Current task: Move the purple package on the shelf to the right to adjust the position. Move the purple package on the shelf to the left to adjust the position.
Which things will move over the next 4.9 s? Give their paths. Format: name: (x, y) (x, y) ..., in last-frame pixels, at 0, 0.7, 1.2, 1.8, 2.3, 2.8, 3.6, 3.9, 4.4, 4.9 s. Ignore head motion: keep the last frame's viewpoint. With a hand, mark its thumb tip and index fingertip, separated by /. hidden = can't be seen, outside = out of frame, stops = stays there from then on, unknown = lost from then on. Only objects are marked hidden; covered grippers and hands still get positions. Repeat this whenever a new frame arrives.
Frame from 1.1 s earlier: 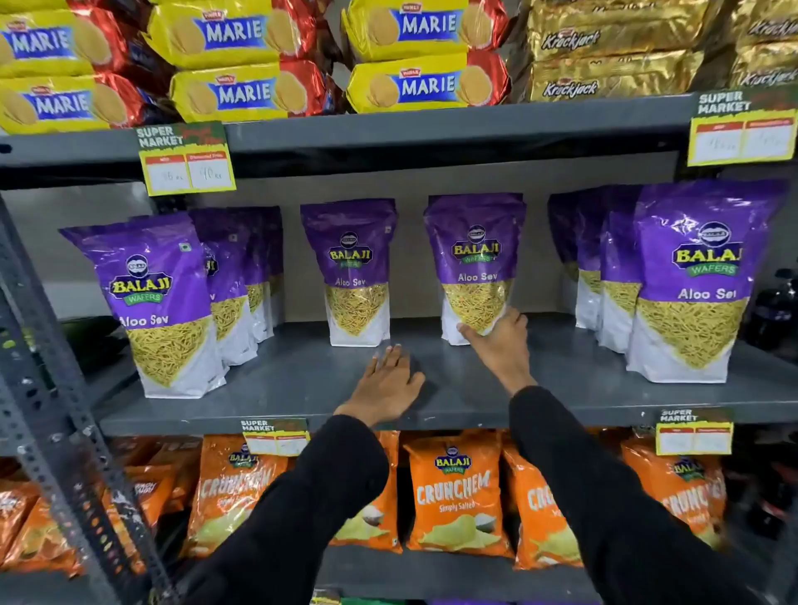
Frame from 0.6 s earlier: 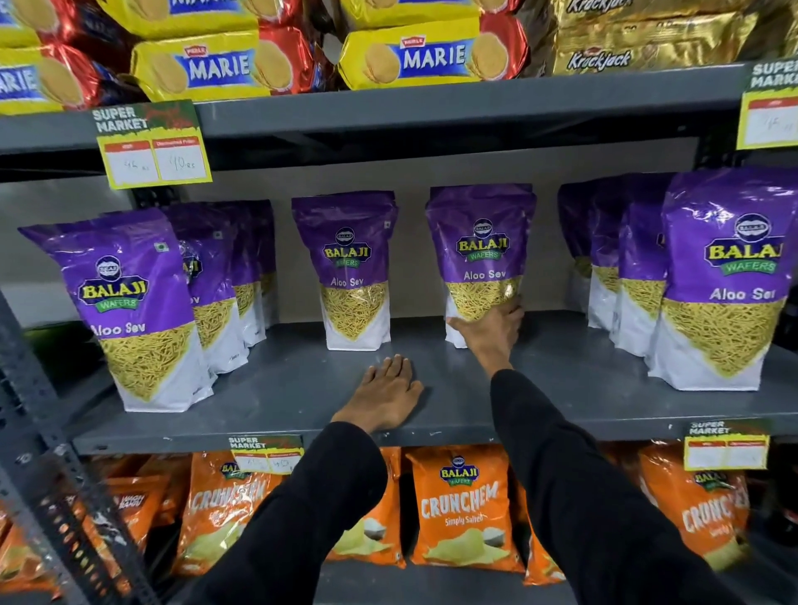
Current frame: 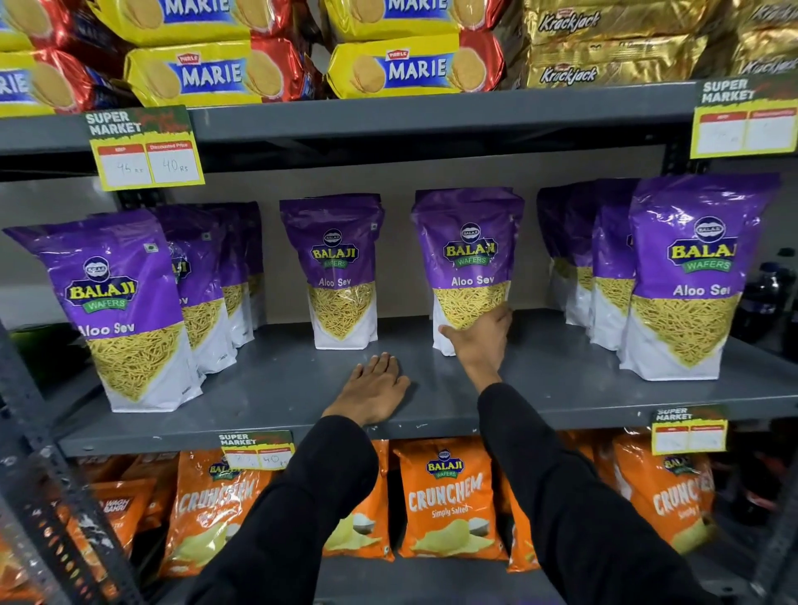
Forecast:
purple Aloo Sev packet: (470, 272) (490, 290) (493, 289) stops
purple Aloo Sev packet: (337, 272) (337, 272) (337, 272) (337, 272) (337, 272) (337, 272) (341, 273) (339, 277) (332, 291) (323, 304)
left hand: (403, 375)/(392, 356) (402, 377)/(392, 358) (403, 376)/(393, 363) (402, 375)/(394, 362) (364, 377)/(360, 366) (257, 380)/(257, 359) (263, 386)/(267, 364) (262, 386)/(266, 366) stops
right hand: (438, 331)/(509, 309) (454, 360)/(539, 334) (455, 356)/(538, 334) (455, 356)/(539, 334) (426, 377)/(452, 350) (298, 326)/(360, 312) (304, 325)/(373, 309) (300, 332)/(364, 315) (290, 357)/(362, 332) (278, 381)/(358, 348)

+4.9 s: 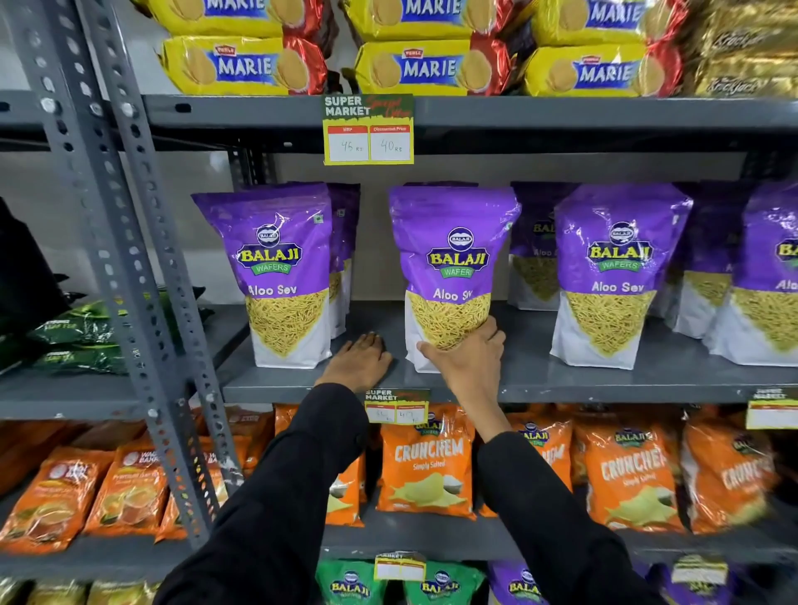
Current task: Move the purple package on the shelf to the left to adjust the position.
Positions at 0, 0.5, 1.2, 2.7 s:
right hand: (417, 345)/(484, 321) (424, 341)/(504, 324) (416, 346)/(488, 321) (415, 339)/(475, 315)

